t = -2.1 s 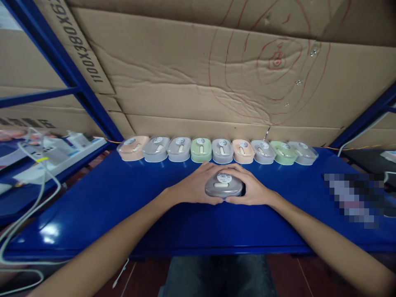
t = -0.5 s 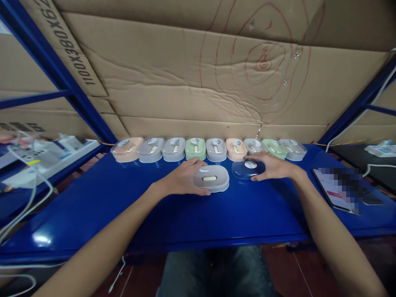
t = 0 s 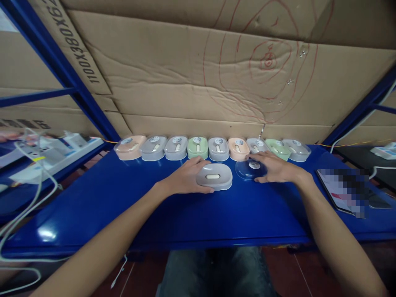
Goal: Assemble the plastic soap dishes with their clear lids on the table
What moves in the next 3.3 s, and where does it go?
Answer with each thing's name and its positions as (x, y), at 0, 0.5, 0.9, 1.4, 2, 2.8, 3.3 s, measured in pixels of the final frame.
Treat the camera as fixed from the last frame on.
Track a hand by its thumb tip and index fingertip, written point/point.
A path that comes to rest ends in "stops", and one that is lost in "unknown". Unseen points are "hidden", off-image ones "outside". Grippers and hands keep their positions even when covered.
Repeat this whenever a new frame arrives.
grey slotted soap dish shell: (214, 177) (215, 178) (216, 178) (216, 172) (222, 180) (214, 196) (214, 196)
cream soap dish base: (213, 177) (215, 178) (215, 178) (217, 185) (210, 167) stops
left hand: (214, 192)/(213, 166) (213, 195)/(218, 164) (212, 194)/(218, 164) (213, 194)/(214, 156) (208, 181)/(207, 163) (201, 182)/(206, 161) (202, 182)/(206, 163)
right hand: (253, 180)/(245, 157) (217, 195)/(211, 168) (218, 192)/(211, 170) (219, 181)/(214, 168) (228, 185)/(224, 162) (220, 220)/(210, 179) (220, 218)/(210, 177)

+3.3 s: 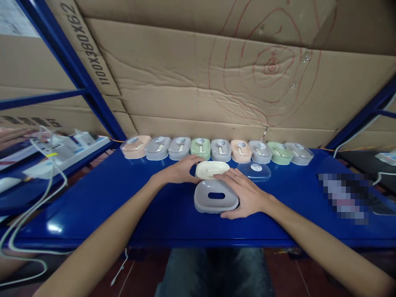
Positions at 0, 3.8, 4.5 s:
grey slotted soap dish shell: (216, 196) (218, 177) (218, 176)
cream soap dish base: (212, 170) (217, 178) (218, 177)
left hand: (204, 182)/(208, 164) (210, 192)/(215, 168) (211, 193)/(216, 164)
right hand: (221, 218)/(212, 178) (258, 160)/(255, 149) (254, 180)/(251, 162)

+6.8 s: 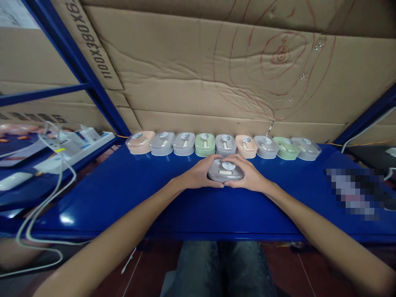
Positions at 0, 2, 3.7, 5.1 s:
clear soap dish lid with sticker: (226, 169) hidden (113, 173) (109, 171)
grey slotted soap dish shell: (225, 173) hidden (113, 177) (110, 176)
cream soap dish base: (225, 173) hidden (113, 177) (113, 175)
clear soap dish lid with sticker: (306, 146) (306, 146) (311, 165) (224, 172)
grey slotted soap dish shell: (306, 151) (306, 151) (311, 169) (223, 178)
cream soap dish base: (306, 150) (306, 150) (311, 170) (223, 177)
right hand: (225, 185)/(221, 161) (233, 162)/(227, 160) (300, 173)/(317, 162) (226, 192)/(220, 160)

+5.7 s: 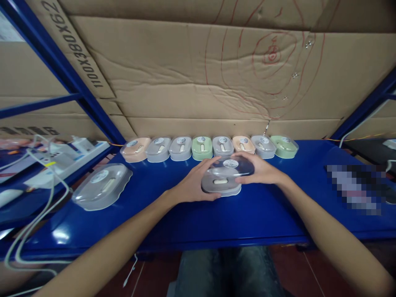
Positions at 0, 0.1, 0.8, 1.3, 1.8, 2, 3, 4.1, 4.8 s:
clear soap dish lid with sticker: (230, 167) (248, 159) (253, 167) (262, 168) stops
grey slotted soap dish shell: (222, 182) (221, 181) (224, 182) (223, 181) (221, 181) (221, 179) (232, 154) (225, 168) (224, 170)
cream soap dish base: (221, 182) (221, 182) (223, 182) (222, 181) (221, 181) (221, 180) (218, 173) (221, 186) (221, 186)
left hand: (222, 197)/(224, 157) (221, 197)/(223, 158) (222, 198)/(228, 162) (220, 201)/(226, 165) (218, 198)/(225, 167) (218, 197)/(222, 165) (217, 189)/(215, 161) (218, 200)/(220, 162) (217, 196)/(217, 161)
right hand: (235, 182)/(230, 159) (246, 173)/(242, 155) (259, 180)/(250, 158) (228, 191)/(220, 162) (218, 200)/(214, 164) (217, 197)/(216, 163) (236, 157)/(236, 155) (222, 179)/(224, 164) (220, 183)/(222, 166)

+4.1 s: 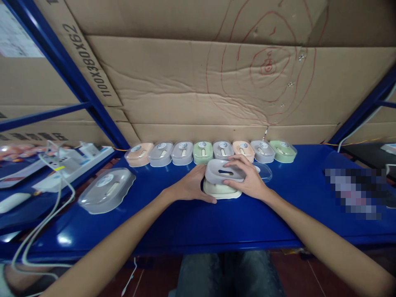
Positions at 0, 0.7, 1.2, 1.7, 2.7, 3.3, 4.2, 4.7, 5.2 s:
clear soap dish lid with sticker: (261, 172) (261, 172) (261, 172) (261, 172) (261, 172) (261, 172) (252, 170) stops
grey slotted soap dish shell: (225, 172) (224, 174) (222, 178) (222, 179) (222, 181) (221, 181) (220, 179) (219, 177) (218, 176)
cream soap dish base: (222, 190) (222, 190) (222, 181) (222, 180) (222, 182) (221, 182) (219, 179) (219, 178) (217, 176)
left hand: (218, 204)/(221, 166) (218, 200)/(218, 166) (219, 200)/(218, 164) (218, 195)/(219, 166) (217, 196)/(220, 168) (218, 198)/(221, 169) (215, 195)/(218, 164) (214, 193)/(216, 162) (213, 191)/(214, 161)
right hand: (222, 183)/(224, 168) (221, 187)/(223, 170) (220, 194)/(220, 173) (223, 192)/(219, 172) (232, 192)/(218, 174) (231, 193)/(216, 176) (243, 173)/(235, 162) (246, 177)/(240, 167) (247, 179)/(238, 163)

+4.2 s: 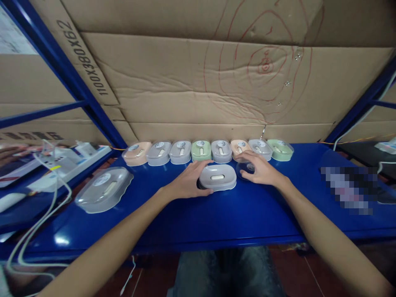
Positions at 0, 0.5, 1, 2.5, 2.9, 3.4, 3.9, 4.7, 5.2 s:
clear soap dish lid with sticker: (249, 168) (250, 169) (246, 168) (222, 177) (222, 178) (221, 178) (220, 177) (201, 180) (146, 188)
grey slotted soap dish shell: (218, 177) (217, 176) (215, 174) (222, 181) (222, 182) (221, 182) (220, 181) (203, 183) (150, 190)
cream soap dish base: (217, 177) (217, 177) (215, 175) (222, 181) (222, 182) (222, 182) (221, 182) (202, 181) (150, 189)
left hand: (213, 193)/(215, 162) (212, 191)/(214, 161) (211, 189)/(212, 160) (217, 197)/(216, 160) (217, 196)/(218, 162) (218, 197)/(219, 163) (218, 195)/(220, 163) (196, 199)/(199, 177) (151, 202)/(146, 183)
right hand: (241, 172)/(233, 160) (243, 176)/(238, 166) (245, 178)/(236, 161) (219, 192)/(214, 172) (219, 192)/(214, 173) (219, 192)/(214, 172) (218, 194)/(218, 170) (226, 170)/(223, 162) (225, 170)/(221, 166)

